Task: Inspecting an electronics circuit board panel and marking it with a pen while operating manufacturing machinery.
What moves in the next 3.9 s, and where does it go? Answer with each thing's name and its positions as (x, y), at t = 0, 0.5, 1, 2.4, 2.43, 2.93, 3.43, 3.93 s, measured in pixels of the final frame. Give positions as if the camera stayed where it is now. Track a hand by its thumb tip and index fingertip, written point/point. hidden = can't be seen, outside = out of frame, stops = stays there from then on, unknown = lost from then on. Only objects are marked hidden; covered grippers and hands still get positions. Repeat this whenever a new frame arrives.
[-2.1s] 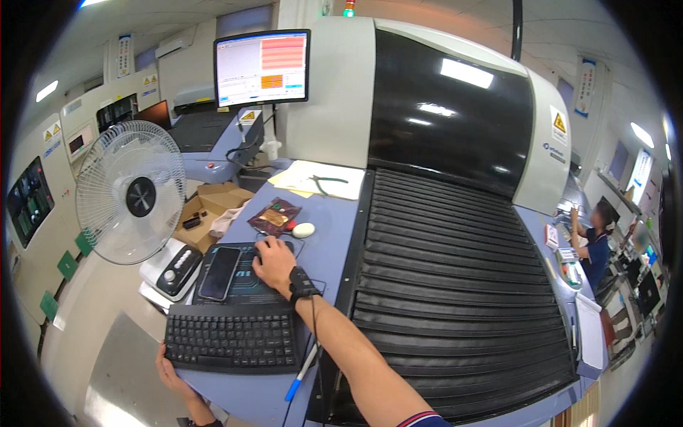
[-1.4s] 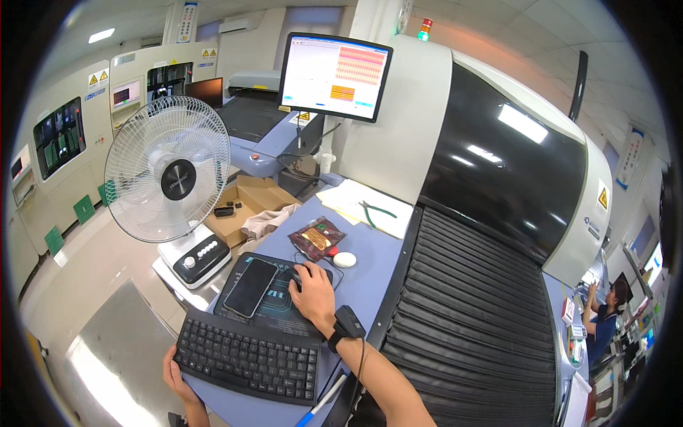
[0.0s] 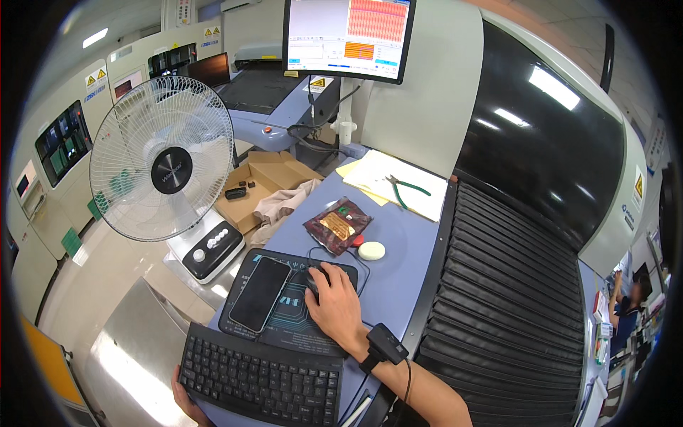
left hand: (173, 384)/(178, 364) (172, 387)/(176, 366) (176, 381)/(175, 362) (217, 374)/(209, 358) stops

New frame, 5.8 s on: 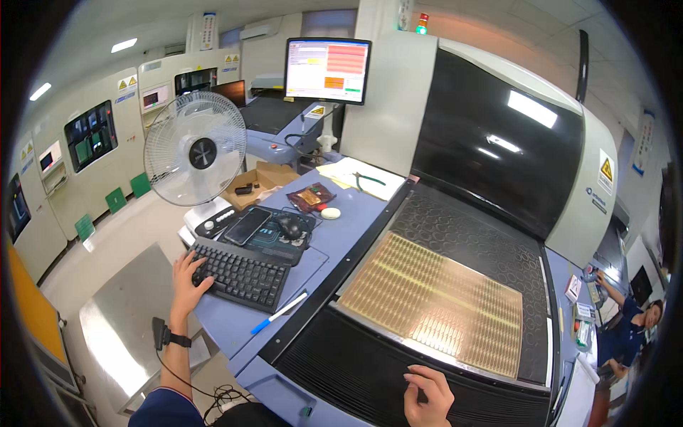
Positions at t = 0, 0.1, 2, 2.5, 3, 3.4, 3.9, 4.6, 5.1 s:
right hand: (416, 380)/(412, 373) (416, 376)/(411, 370) (405, 380)/(399, 375) (401, 384)/(398, 375) (403, 385)/(402, 371) (402, 388)/(402, 375) (400, 387)/(399, 380) stops

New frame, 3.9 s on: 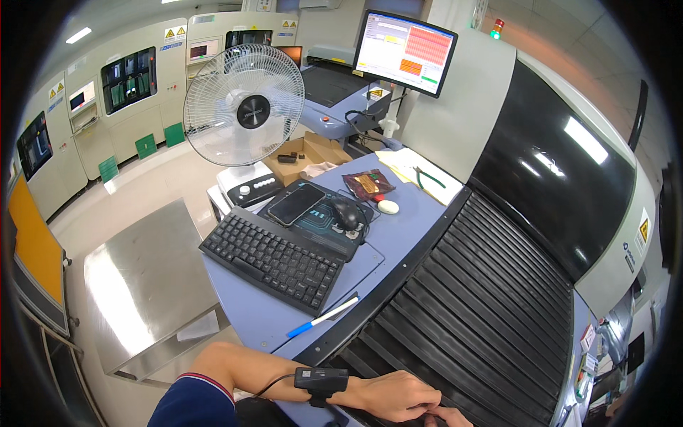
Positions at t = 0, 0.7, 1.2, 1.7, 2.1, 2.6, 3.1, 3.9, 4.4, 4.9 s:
left hand: (425, 410)/(429, 406) (422, 413)/(427, 409) (420, 413)/(425, 408) (422, 413)/(426, 407) (422, 412)/(427, 405) (418, 412)/(423, 407) (420, 411)/(425, 407) (426, 341)/(424, 334) (415, 334)/(419, 304) (415, 333)/(416, 306)
right hand: (432, 416)/(433, 409) (431, 416)/(432, 409) (429, 417)/(430, 410) (428, 417)/(429, 409) (430, 416)/(431, 408) (428, 418)/(430, 409) (428, 416)/(430, 409) (479, 393)/(489, 382) (503, 389)/(509, 378) (479, 384)/(497, 369)

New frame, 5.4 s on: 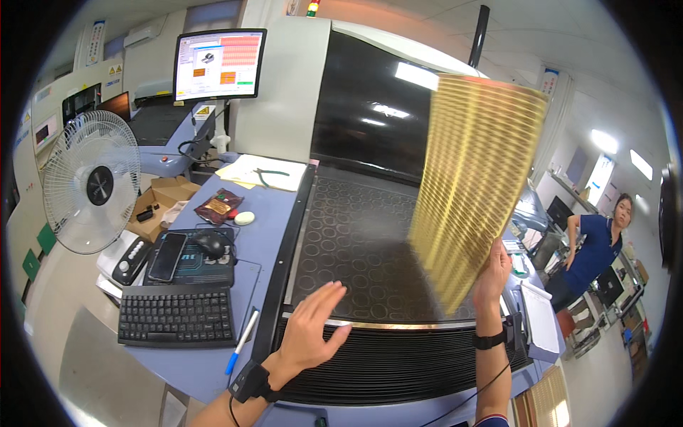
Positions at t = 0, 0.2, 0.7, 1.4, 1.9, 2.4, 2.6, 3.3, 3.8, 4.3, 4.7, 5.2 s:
white pen with blue cap: (242, 343) (242, 343) (242, 343) (242, 343) (242, 343) (242, 343) (243, 340) (412, 358) (408, 349) (436, 326) (410, 336) (403, 346)
copper circuit board panel: (470, 187) (415, 237) (375, 271) (373, 277) (375, 279) (378, 279) (378, 279) (378, 279) hidden hidden hidden hidden
left hand: (345, 325)/(338, 288) (347, 332)/(337, 294) (328, 329)/(310, 301) (305, 332)/(292, 309) (225, 352)/(212, 330) (201, 337)/(177, 318) (235, 360)/(222, 355) (384, 377)/(371, 371) (387, 366)/(379, 358) (380, 348)/(378, 346) (387, 366)/(383, 359) (389, 360)/(388, 351)
right hand: (493, 244)/(478, 239) (453, 272)/(431, 269) (411, 324)/(415, 310) (406, 343)/(412, 322) (406, 344)/(413, 322) (409, 340)/(414, 318) (405, 343)/(412, 322) (391, 367)/(381, 354) (406, 344)/(401, 348) (425, 331)/(420, 323) (403, 350)/(404, 322) (414, 342)/(411, 337)

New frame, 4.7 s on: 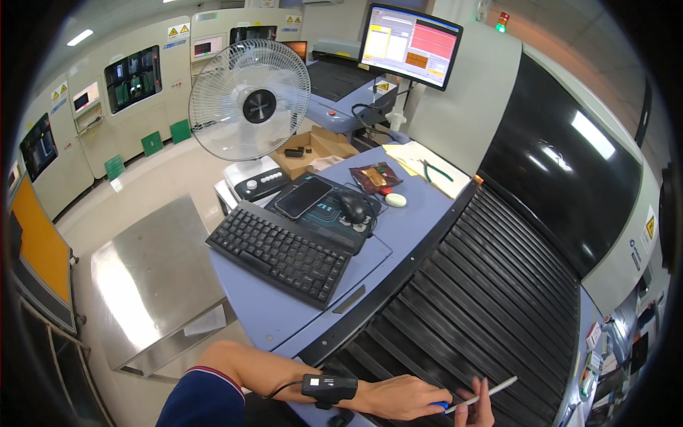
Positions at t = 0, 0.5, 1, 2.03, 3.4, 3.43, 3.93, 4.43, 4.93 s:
white pen with blue cap: (480, 396) (468, 402) (475, 411) (464, 416) (475, 394) (474, 396) (496, 385) (553, 370) (528, 381)
left hand: (440, 411)/(443, 402) (448, 407)/(453, 398) (444, 411)/(449, 402) (425, 419)/(432, 405) (214, 389)/(211, 389) (214, 389)/(211, 388) (207, 406)/(203, 400) (374, 383)/(369, 384) (427, 347)/(428, 337)
right hand: (464, 406)/(485, 380) (478, 404)/(479, 397) (465, 408)/(468, 402) (442, 416)/(444, 408) (471, 413)/(489, 397) (471, 415)/(489, 399) (481, 393)/(500, 378) (539, 377)/(562, 362) (523, 376)/(529, 378)

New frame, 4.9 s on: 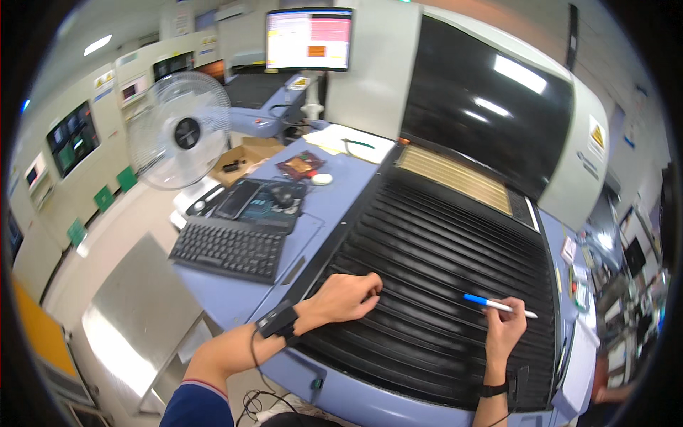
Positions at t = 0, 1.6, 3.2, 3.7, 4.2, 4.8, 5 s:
white pen with blue cap: (499, 306) (470, 412) (502, 424) outside outside hidden hidden
copper circuit board panel: (456, 178) (345, 323) (157, 351) hidden hidden hidden (185, 325)
left hand: (377, 298)/(374, 289) (224, 341)/(220, 311) (168, 389)/(168, 389) (184, 328)/(183, 325) (264, 246)/(273, 236) (354, 295)/(359, 294) (361, 306)/(367, 301)
right hand: (490, 302)/(498, 302) (452, 395)/(445, 389) (507, 423)/(506, 418) unknown

